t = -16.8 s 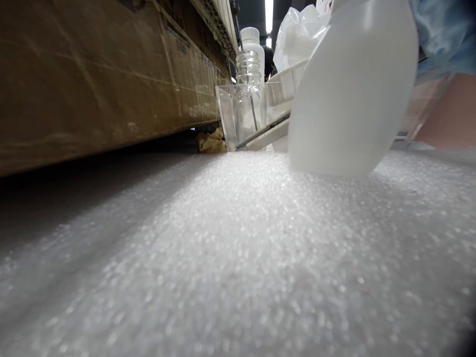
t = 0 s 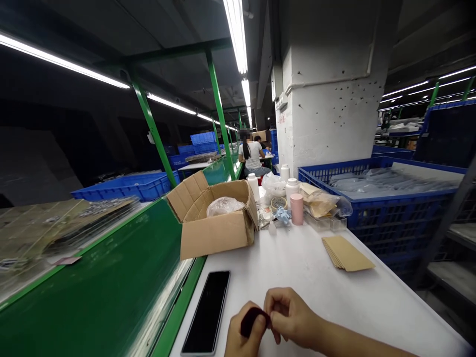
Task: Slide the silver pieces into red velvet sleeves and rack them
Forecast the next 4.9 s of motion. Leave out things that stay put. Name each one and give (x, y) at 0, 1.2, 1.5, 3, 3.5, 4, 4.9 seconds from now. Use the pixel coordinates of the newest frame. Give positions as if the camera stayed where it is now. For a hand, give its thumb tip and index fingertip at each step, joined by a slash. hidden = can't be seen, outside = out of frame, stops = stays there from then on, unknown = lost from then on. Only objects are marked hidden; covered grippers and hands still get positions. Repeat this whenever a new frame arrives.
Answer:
red velvet sheet with tan paper backing: (254, 320) (253, 323) (253, 323) (254, 323) (255, 325) (270, 310) (272, 322)
left hand: (266, 318)/(265, 329) (268, 319)/(264, 330) (268, 318)/(263, 329) (269, 319)/(263, 329) (270, 322)/(266, 332) (262, 322)/(264, 311) (276, 332)/(266, 330)
right hand: (272, 324)/(270, 322) (274, 323)/(273, 324) (273, 322)/(275, 324) (272, 320)/(274, 324) (272, 325)/(276, 326) (278, 296)/(280, 298) (271, 318)/(272, 318)

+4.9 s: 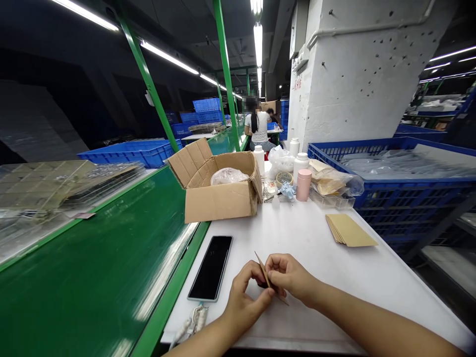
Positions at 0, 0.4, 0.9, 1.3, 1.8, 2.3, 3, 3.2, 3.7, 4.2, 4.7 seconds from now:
red velvet sheet with tan paper backing: (269, 281) (270, 281) (266, 275) (265, 271) (261, 276) (262, 278) (261, 279) stops
left hand: (272, 289)/(263, 286) (268, 283)/(261, 282) (254, 266)/(246, 264) (247, 261)/(247, 265) (253, 264)/(250, 265) (259, 275)/(259, 264) (253, 266)/(262, 266) (252, 265)/(262, 266) (249, 263)/(251, 266) (243, 263)/(248, 268) (249, 267)/(249, 270)
right hand: (269, 278)/(270, 278) (268, 274)/(269, 276) (277, 261)/(277, 238) (270, 258)/(270, 262) (269, 264)/(272, 268) (270, 268)/(274, 270) (270, 269)/(270, 271) (270, 269)/(272, 272) (270, 270)/(273, 274) (270, 270)/(277, 277) (270, 271)/(272, 275)

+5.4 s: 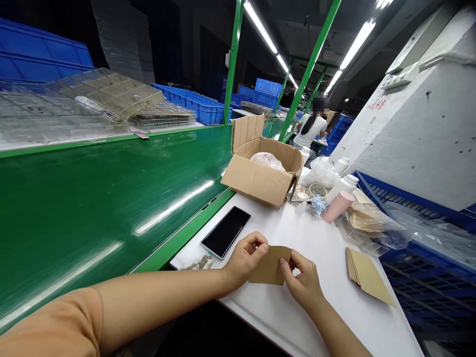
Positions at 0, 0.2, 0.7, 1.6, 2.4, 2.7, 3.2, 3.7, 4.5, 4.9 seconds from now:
red velvet sheet with tan paper backing: (271, 265) (274, 263) (277, 263) (279, 263) (278, 264) (278, 264) (281, 266) stops
left hand: (269, 246)/(265, 251) (269, 243)/(265, 248) (273, 253)/(278, 234) (274, 258)/(281, 237) (274, 258)/(280, 238) (273, 258)/(281, 238) (276, 267)/(286, 242) (278, 273)/(294, 248) (273, 262)/(281, 239) (274, 267)/(284, 244)
right hand: (282, 261)/(285, 270) (285, 259)/(284, 265) (286, 261)/(283, 256) (280, 267)/(275, 247) (281, 267)/(278, 247) (281, 267)/(277, 247) (285, 257)/(283, 260) (286, 259)/(288, 264) (287, 260)/(289, 263) (288, 256)/(285, 262)

